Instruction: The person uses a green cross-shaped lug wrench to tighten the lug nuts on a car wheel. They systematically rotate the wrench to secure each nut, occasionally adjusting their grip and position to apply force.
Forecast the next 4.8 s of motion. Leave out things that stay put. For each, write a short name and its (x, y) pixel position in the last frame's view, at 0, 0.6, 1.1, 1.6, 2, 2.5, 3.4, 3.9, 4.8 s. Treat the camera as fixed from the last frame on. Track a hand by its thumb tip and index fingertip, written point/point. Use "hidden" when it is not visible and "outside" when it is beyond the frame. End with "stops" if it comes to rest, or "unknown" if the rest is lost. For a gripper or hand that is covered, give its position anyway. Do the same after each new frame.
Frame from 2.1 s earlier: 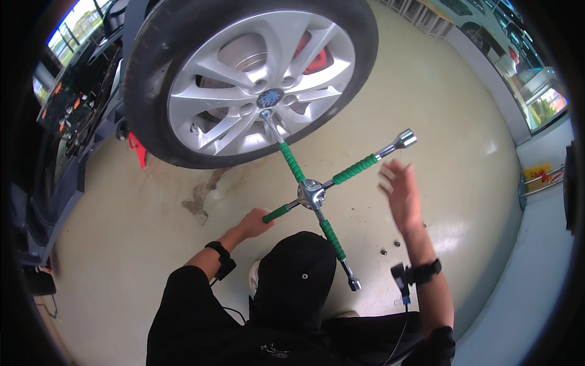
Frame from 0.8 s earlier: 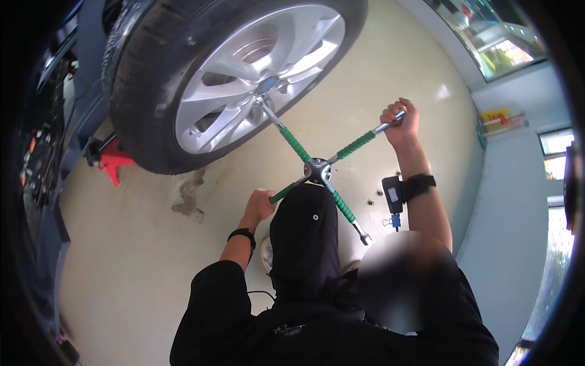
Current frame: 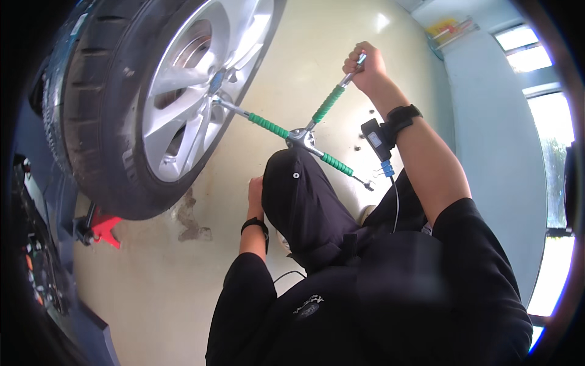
green cross-shaped lug wrench: (301, 140) (297, 135) (318, 158) (314, 140) (308, 138) (304, 139) (308, 142) (328, 152) (297, 151)
left hand: (274, 183)/(270, 185) (289, 130)/(289, 125) (269, 154)/(263, 143) (359, 151)/(349, 144) (265, 219)/(259, 218) (312, 217)/(299, 209) (290, 235)/(282, 231) (353, 176)/(352, 160) (277, 260)/(257, 249)
right hand: (356, 47)/(362, 54) (355, 85)/(350, 111) (343, 179)/(314, 163) (338, 166)/(337, 187) (346, 179)/(351, 188) (354, 187)/(350, 187) (349, 189)/(340, 187) (346, 186)/(335, 183) (345, 196)/(328, 187)

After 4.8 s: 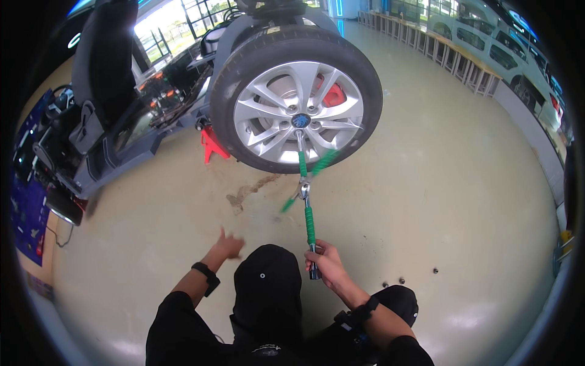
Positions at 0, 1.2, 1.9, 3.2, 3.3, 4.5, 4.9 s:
green cross-shaped lug wrench: (304, 188) (313, 187) (313, 188) (307, 189) (306, 190) (316, 188) (314, 190)
left hand: (239, 259)/(243, 242) (287, 181)/(293, 155) (301, 211)/(311, 196) (257, 229)/(261, 224) (260, 213)/(265, 205) (257, 257)/(264, 251) (247, 249)/(250, 243)
right hand: (306, 257)/(308, 245) (315, 247)/(318, 235) (310, 248)/(311, 237) (309, 244)/(313, 227) (308, 245)/(314, 227) (314, 239)/(313, 232) (310, 236)/(309, 231)

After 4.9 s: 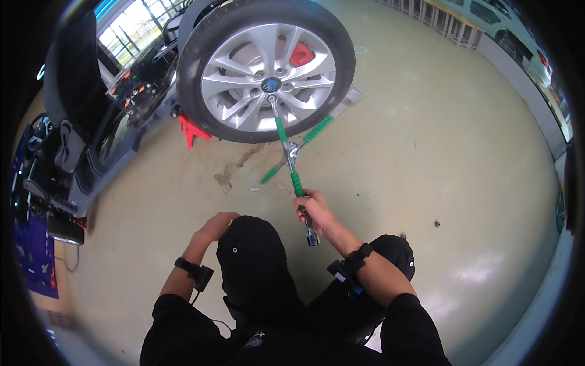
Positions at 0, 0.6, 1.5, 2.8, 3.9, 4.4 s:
left hand: (236, 225)/(238, 219) (225, 202)/(228, 196) (251, 180)/(253, 147) (278, 176)/(286, 151) (237, 214)/(237, 203) (274, 175)/(274, 167)
right hand: (294, 201)/(293, 196) (295, 196)/(293, 195) (295, 197)/(295, 194) (286, 193)/(289, 185) (289, 183)/(292, 185) (293, 183)/(295, 180)

